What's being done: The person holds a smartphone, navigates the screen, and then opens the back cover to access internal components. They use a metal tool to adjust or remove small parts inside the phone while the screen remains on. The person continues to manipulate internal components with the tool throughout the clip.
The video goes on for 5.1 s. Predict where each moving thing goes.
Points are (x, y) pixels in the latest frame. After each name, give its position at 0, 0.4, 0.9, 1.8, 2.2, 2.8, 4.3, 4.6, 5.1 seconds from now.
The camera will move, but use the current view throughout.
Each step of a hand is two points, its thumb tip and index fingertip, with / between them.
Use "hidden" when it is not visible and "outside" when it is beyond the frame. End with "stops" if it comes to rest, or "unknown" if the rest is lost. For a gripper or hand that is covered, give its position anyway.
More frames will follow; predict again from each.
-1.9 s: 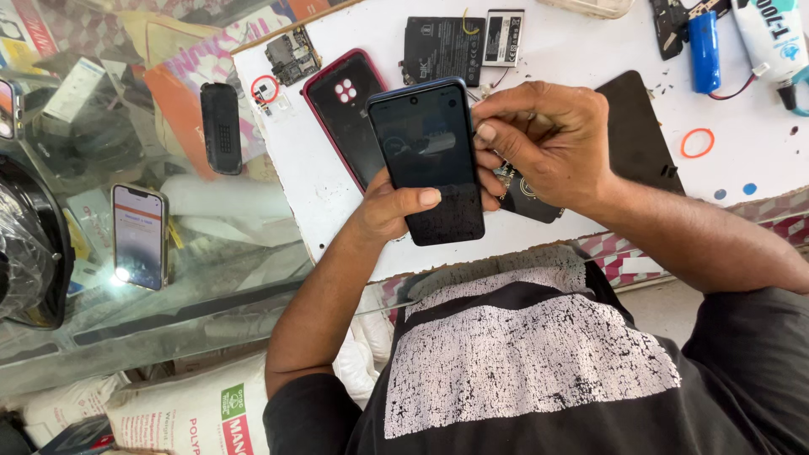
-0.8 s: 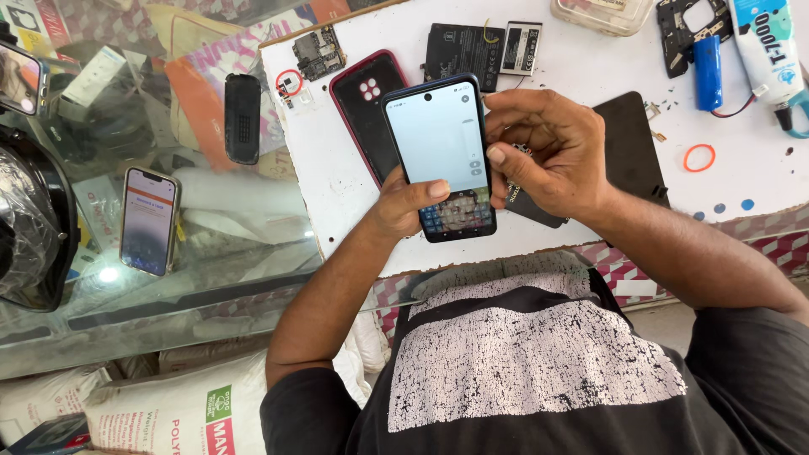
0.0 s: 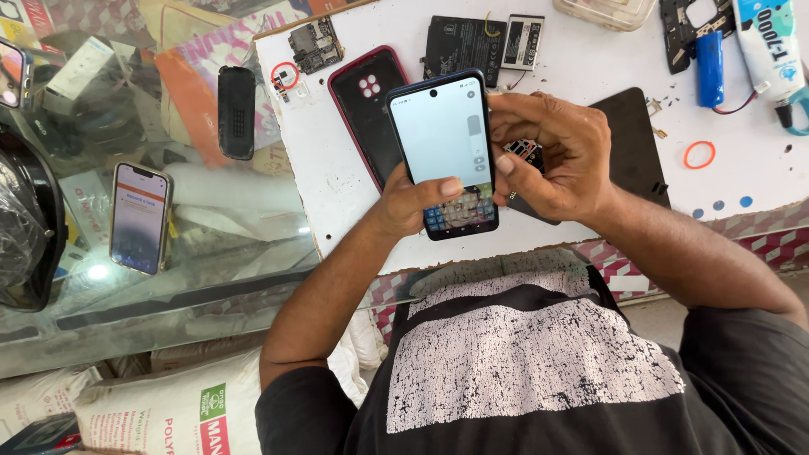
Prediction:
blue smartphone: (445, 155) (439, 152) (441, 152) (443, 158) (451, 155) (445, 151) (434, 151) (423, 145) (413, 137)
left hand: (458, 184)/(493, 150) (435, 179)/(490, 138) (435, 180)/(491, 144) (461, 182)/(495, 159) (371, 133)/(495, 145) (380, 109)/(494, 118) (362, 117)/(478, 118) (347, 115)/(465, 118) (336, 118)/(465, 126)
right hand: (503, 145)/(495, 92) (514, 137)/(501, 111) (514, 137)/(499, 113) (502, 147)/(500, 102) (502, 150)/(505, 97) (497, 155)/(499, 93) (533, 126)/(548, 61) (524, 126)/(526, 79) (493, 149)/(497, 114)

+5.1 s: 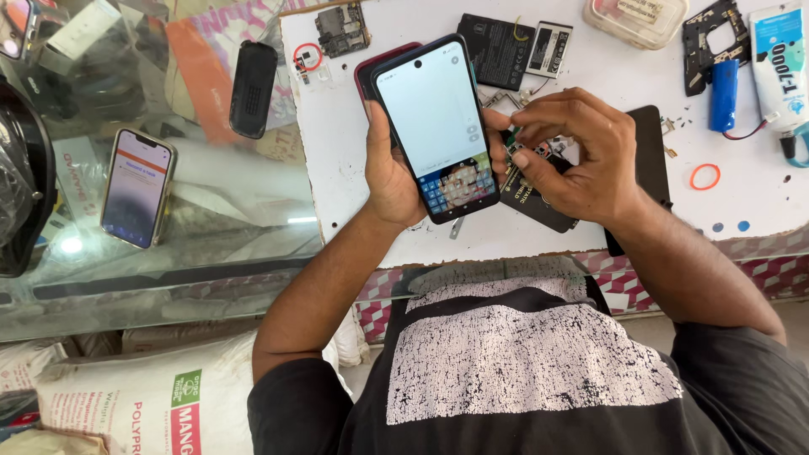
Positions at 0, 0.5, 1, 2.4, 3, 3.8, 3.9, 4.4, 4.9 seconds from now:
blue smartphone: (436, 129) (430, 124) (418, 117) (441, 137) (444, 130) (455, 143) (457, 143) (452, 136) (450, 134)
left hand: (361, 102)/(489, 123) (353, 101)/(476, 103) (342, 97)/(465, 92) (348, 114)/(488, 122) (356, 113)/(487, 114) (389, 107)/(507, 108) (393, 105)/(505, 108) (383, 101)/(496, 105) (375, 99)/(491, 107)
right hand: (512, 149)/(519, 115) (502, 156)/(516, 117) (485, 218)/(483, 182) (502, 208)/(506, 114) (512, 220)/(510, 99) (511, 209)/(515, 87) (505, 210)/(514, 88) (521, 191)/(549, 54) (511, 182)/(522, 95)

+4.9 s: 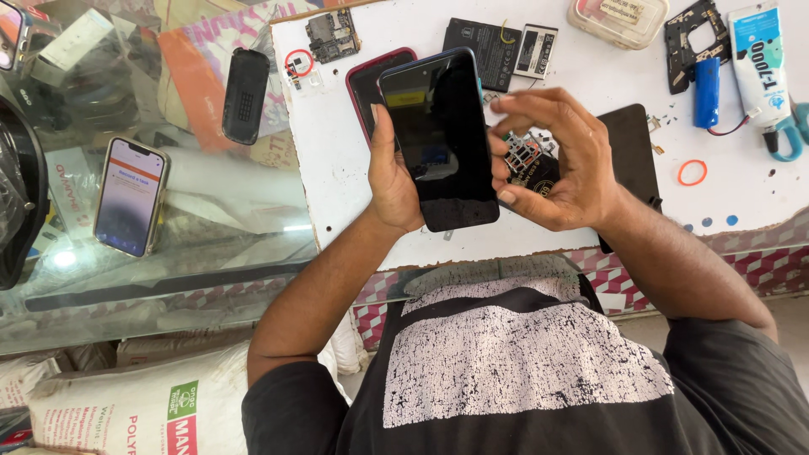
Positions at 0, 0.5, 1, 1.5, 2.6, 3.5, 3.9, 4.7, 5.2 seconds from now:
blue smartphone: (441, 140) (426, 126) (421, 124) (433, 133) (459, 149) (456, 137) (459, 139) (455, 141) (476, 125)
left hand: (368, 108)/(480, 113) (353, 105)/(477, 121) (352, 107)/(472, 116) (347, 139)/(467, 100) (488, 198)/(406, 64) (488, 166)/(402, 71) (499, 177)/(408, 73) (491, 171)/(396, 67) (479, 155)/(398, 62)
right hand: (501, 185)/(508, 102) (490, 168)/(499, 106) (490, 161)/(501, 103) (488, 170)/(476, 160) (489, 178)/(492, 157) (492, 172)/(484, 153) (496, 172)/(480, 147) (489, 196)/(490, 100) (543, 150)/(492, 120)

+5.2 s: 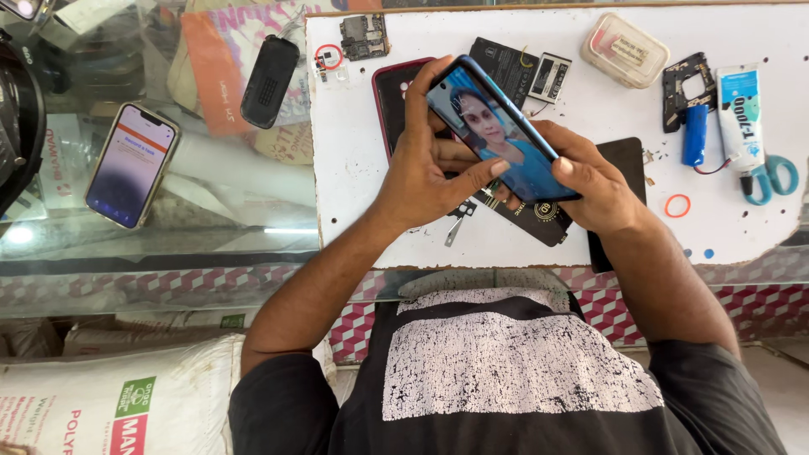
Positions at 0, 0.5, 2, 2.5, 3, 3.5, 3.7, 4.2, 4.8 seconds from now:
blue smartphone: (502, 133) (478, 147) (467, 158) (511, 169) (508, 164) (513, 161) (514, 167) stops
left hand: (501, 160)/(439, 63) (445, 146)/(425, 83) (420, 183)/(411, 116) (441, 197)/(452, 133) (446, 201)/(448, 127) (446, 197)/(449, 106) (445, 193)/(450, 118) (444, 200)/(458, 131) (448, 202)/(446, 119)
right hand: (563, 161)/(511, 133) (560, 162)/(488, 138) (497, 180)/(487, 150) (542, 181)/(529, 158) (545, 174)/(534, 154) (545, 184)/(540, 146) (543, 199)/(542, 151) stops

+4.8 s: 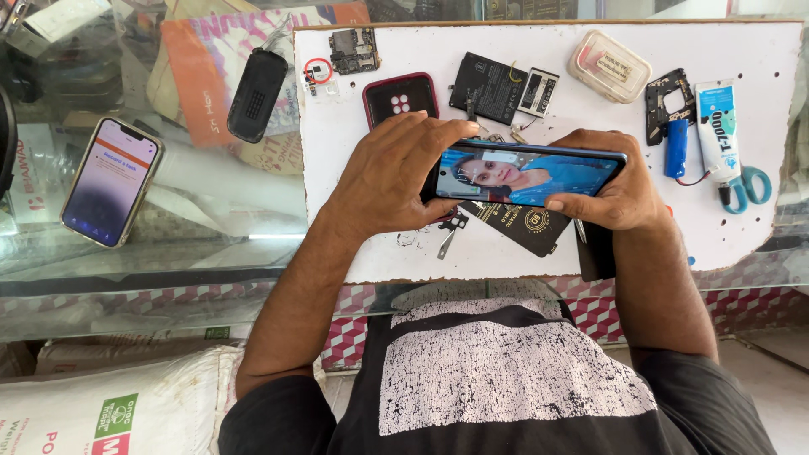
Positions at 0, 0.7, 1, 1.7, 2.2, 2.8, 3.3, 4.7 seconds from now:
blue smartphone: (526, 176) (525, 182) (524, 183) (527, 179) (525, 177) (524, 178) (525, 180) (476, 159)
left hand: (461, 207)/(468, 124) (460, 212)/(465, 146) (461, 213)/(465, 145) (463, 209)/(467, 135) (461, 210)/(474, 123) (461, 208)/(475, 126) (462, 211)/(478, 133) (496, 203)/(464, 100)
right hand: (552, 207)/(549, 159) (554, 212)/(549, 167) (554, 212)/(549, 166) (554, 208)/(550, 162) (552, 206)/(549, 164) (551, 207)/(548, 164) (552, 210)/(548, 166) (472, 217)/(508, 178)

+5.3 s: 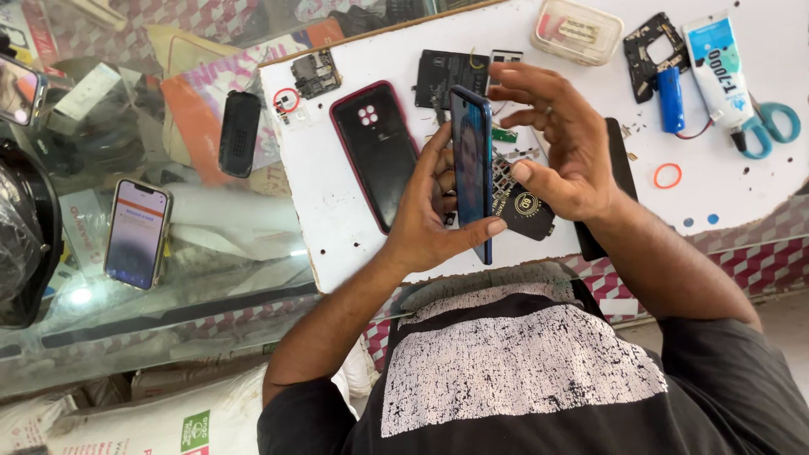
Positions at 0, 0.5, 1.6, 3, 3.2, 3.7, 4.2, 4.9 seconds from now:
blue smartphone: (473, 171) (478, 171) (471, 168) (444, 174) (429, 168) (415, 166) (409, 165) (405, 161)
tiny blue side button: hidden hidden hidden (561, 112) (554, 114) (539, 118) stops
flat black phone panel: (612, 183) (612, 183) (612, 183) (612, 183) (612, 183) (612, 183) (607, 200) (664, 194)
left hand: (500, 224)/(450, 121) (510, 229)/(452, 120) (502, 221)/(441, 121) (448, 219)/(438, 130) (434, 211)/(427, 127) (409, 207)/(422, 126) (417, 180)/(415, 120) (418, 181)/(413, 110)
right hand: (521, 168)/(512, 86) (511, 168)/(490, 86) (502, 162)/(508, 133) (573, 107)/(585, 108) (549, 127)/(552, 125) (555, 122)/(552, 118) (463, 257)/(455, 240) (436, 286)/(439, 272)

